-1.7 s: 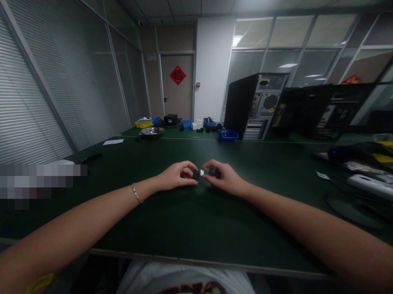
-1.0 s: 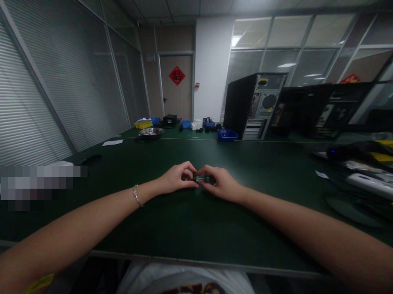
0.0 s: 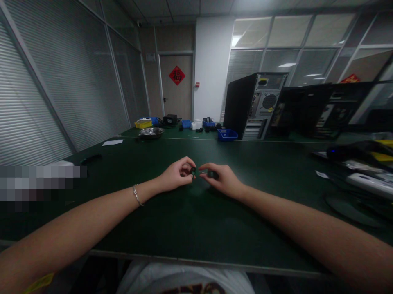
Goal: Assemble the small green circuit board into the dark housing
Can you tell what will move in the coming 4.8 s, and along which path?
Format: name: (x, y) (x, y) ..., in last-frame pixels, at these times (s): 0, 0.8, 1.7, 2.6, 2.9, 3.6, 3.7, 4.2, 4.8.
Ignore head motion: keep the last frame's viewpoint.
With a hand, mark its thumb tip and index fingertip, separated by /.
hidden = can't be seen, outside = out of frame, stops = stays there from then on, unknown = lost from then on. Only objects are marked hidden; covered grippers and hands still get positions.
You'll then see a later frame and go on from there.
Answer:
right hand: (203, 177)/(199, 171) (199, 183)/(202, 179) (199, 181)/(201, 179) (201, 169)/(202, 179) (202, 169)/(205, 181) (201, 173)/(205, 181) stops

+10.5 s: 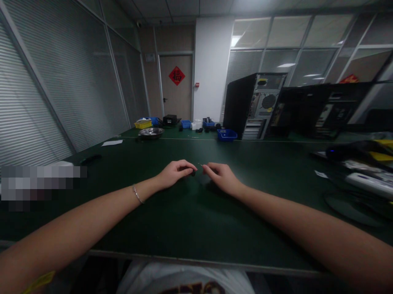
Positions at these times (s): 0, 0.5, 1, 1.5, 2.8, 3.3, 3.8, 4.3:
small green circuit board with dark housing: (193, 172) (193, 177) (192, 182) (192, 183) (194, 174) (195, 173) (192, 170) (193, 171)
thin metal tool: (202, 166) (202, 165) (200, 174) (200, 177) (201, 174) (199, 177) (201, 170) (202, 167)
left hand: (193, 171)/(198, 171) (196, 183)/(200, 189) (197, 193)/(192, 181) (196, 194)/(192, 184) (197, 185)/(198, 172) (197, 179)/(199, 172) (194, 175)/(195, 167) (194, 175)/(196, 169)
right hand: (204, 168)/(203, 175) (203, 167)/(203, 175) (201, 186)/(197, 178) (200, 190)/(198, 184) (199, 180)/(198, 175) (197, 182)/(197, 176) (199, 176)/(198, 168) (203, 169)/(203, 176)

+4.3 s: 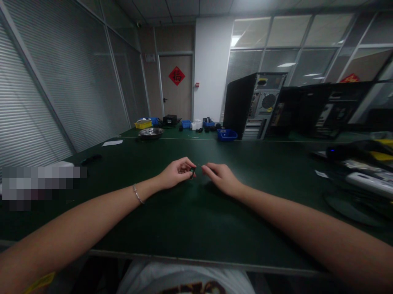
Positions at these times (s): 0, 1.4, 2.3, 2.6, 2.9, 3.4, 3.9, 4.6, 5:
thin metal tool: (202, 167) (198, 170) (199, 170) (199, 170) (199, 170) (199, 170) (199, 171) (199, 171) (199, 175)
right hand: (203, 168)/(203, 176) (200, 172)/(205, 180) (200, 173)/(204, 180) (201, 173)/(204, 180) (200, 173)/(204, 180) (201, 172)/(204, 180) (200, 173)/(205, 181) (200, 173)/(203, 181) (199, 183)/(197, 182)

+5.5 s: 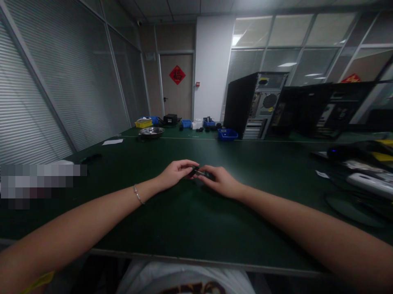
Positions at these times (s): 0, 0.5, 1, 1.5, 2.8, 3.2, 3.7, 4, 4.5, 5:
left hand: (194, 171)/(201, 166) (195, 175)/(198, 169) (195, 172)/(198, 168) (195, 171)/(198, 167) (195, 172)/(198, 166) (196, 172)/(199, 166) (195, 173)/(199, 167) (195, 173)/(199, 167) (196, 171)/(199, 166) (197, 180)/(198, 184)
right hand: (200, 179)/(197, 176) (201, 179)/(199, 178) (202, 173)/(204, 180) (201, 173)/(206, 181) (201, 173)/(205, 180) (202, 172)/(206, 179) (203, 173)/(206, 180) (203, 173)/(205, 180) stops

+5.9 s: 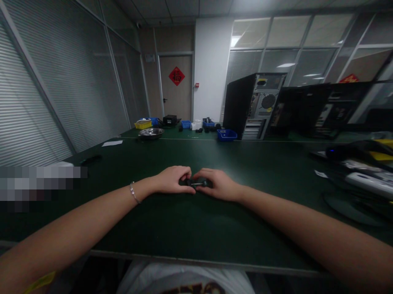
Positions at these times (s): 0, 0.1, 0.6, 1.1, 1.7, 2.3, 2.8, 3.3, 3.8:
small green circuit board with dark housing: (190, 183) (191, 183) (193, 179) (195, 175) stops
thin metal tool: (198, 184) (198, 185) (198, 181) (200, 175) (200, 174) (206, 167) (211, 161) (203, 167) (201, 169)
left hand: (195, 194)/(189, 183) (196, 194)/(190, 183) (195, 187)/(194, 178) (196, 185)/(197, 173) (197, 184)/(200, 172) (195, 180)/(200, 174) (194, 177)/(200, 171) stops
right hand: (199, 190)/(193, 182) (199, 191)/(193, 183) (200, 186)/(200, 181) (201, 181)/(202, 175) (200, 182)/(199, 176) (200, 181)/(198, 176) (206, 164)/(208, 171) (203, 168)/(205, 177) (203, 170)/(204, 179)

